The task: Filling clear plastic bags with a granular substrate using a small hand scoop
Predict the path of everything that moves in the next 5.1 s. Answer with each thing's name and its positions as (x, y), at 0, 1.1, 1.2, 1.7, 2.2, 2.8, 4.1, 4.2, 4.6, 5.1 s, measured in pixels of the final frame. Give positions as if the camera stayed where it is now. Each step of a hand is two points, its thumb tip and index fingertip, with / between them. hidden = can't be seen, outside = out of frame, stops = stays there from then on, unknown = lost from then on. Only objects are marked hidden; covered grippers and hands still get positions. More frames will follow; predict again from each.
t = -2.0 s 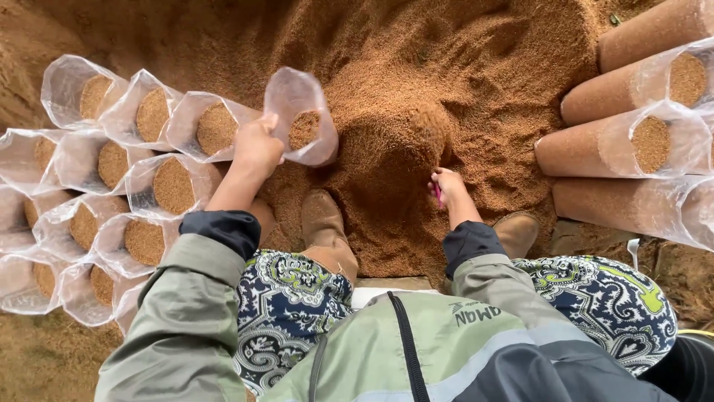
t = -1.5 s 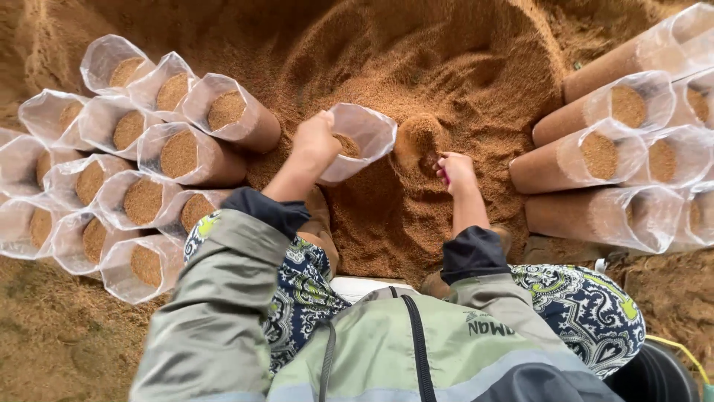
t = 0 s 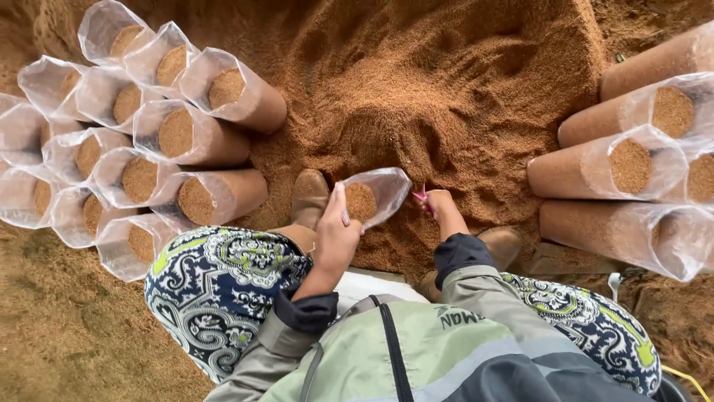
clear plastic bag of substrate: (371, 198) (367, 204) (369, 199) (371, 191) (373, 183) (367, 191) (369, 180) (368, 180) (369, 190) (365, 192)
pink hand scoop: (421, 195) (378, 173) (371, 179) (471, 162) (424, 185) (405, 138) (416, 177) (411, 156) (414, 138) (414, 127)
left hand: (352, 219)/(337, 181) (355, 203)/(340, 160) (354, 200)/(339, 160) (357, 204)/(342, 161) (360, 200)/(350, 160) (357, 199)/(343, 158) (356, 193)/(347, 155) (355, 194)/(346, 155) (356, 197)/(344, 159) (352, 205)/(340, 165)
right hand: (427, 198)/(426, 194) (412, 192)/(406, 171) (409, 193)/(402, 175) (470, 182)/(469, 175) (426, 180)/(433, 171) (424, 166)/(424, 148) (420, 186)/(422, 176) (421, 181)/(424, 172) (433, 167)/(432, 151) (435, 165)/(433, 146)

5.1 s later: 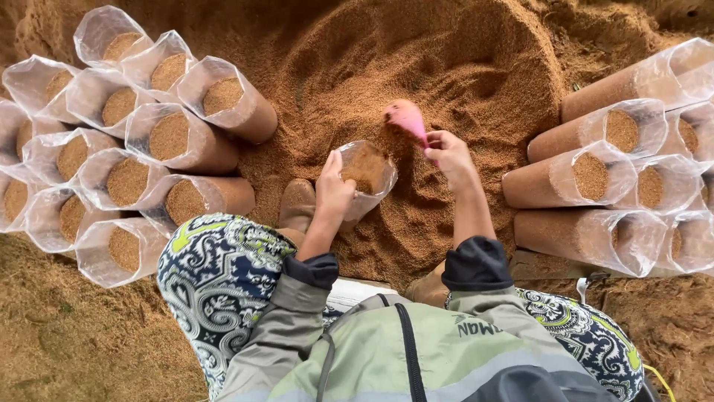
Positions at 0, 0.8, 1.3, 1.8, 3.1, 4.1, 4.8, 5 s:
clear plastic bag of substrate: (365, 176) (369, 162) (367, 176) (367, 179) (368, 170) (372, 167) (371, 169) (371, 176)
pink hand scoop: (407, 121) (406, 169) (408, 138) (392, 132) (402, 147) (448, 161) (396, 157) (399, 141)
right hand: (427, 154)/(425, 138) (411, 182)/(414, 173) (420, 158)/(421, 144) (418, 162)/(411, 146) (415, 169)/(416, 159) (449, 178)/(448, 172) (412, 176)/(414, 168) (416, 162)/(416, 150)

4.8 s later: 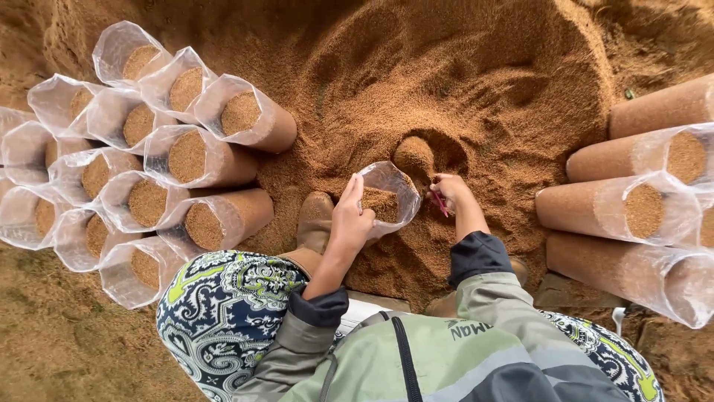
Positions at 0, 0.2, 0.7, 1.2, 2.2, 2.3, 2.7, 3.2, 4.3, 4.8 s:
clear plastic bag of substrate: (386, 199) (386, 204) (387, 209) (385, 193) (384, 199) (383, 200) (387, 211) (421, 245) (425, 236) (432, 232)
pink hand scoop: (417, 163) (421, 150) (388, 182) (414, 233) (430, 153) (425, 151) (408, 181) (471, 179) (463, 191) (473, 189)
left hand: (371, 216)/(364, 173) (368, 216)/(360, 176) (366, 211)/(355, 175) (369, 205)/(361, 165) (366, 207)/(359, 169) (367, 205)/(358, 168) (369, 215)/(360, 177) (397, 275)/(393, 222) (391, 244)/(406, 214) (399, 240)/(413, 209)
right hand: (435, 185)/(437, 174) (440, 175)/(439, 161) (422, 195)/(413, 176) (436, 244)/(431, 248) (441, 180)/(442, 165) (442, 183)/(443, 166) (442, 200)/(434, 190) (456, 220)/(470, 214) (464, 226)/(466, 221) (470, 225)/(474, 222)

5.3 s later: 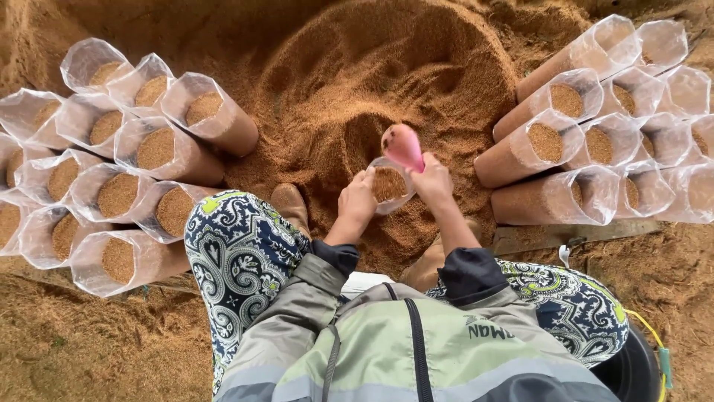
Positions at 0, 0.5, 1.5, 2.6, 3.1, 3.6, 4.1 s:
pink hand scoop: (403, 146) (409, 142) (345, 213) (355, 158) (350, 138) (390, 175) (352, 207)
left hand: (365, 194)/(372, 167) (364, 184)/(372, 164) (316, 141)/(298, 125) (316, 177)/(312, 148) (329, 187)/(325, 165) (324, 186)/(325, 165) (323, 188)/(323, 163)
right hand: (410, 170)/(417, 165) (418, 167)/(420, 163) (355, 233)/(353, 225) (357, 183)/(355, 174) (349, 168)/(352, 158) (381, 199)/(379, 189) (354, 228)/(356, 222)

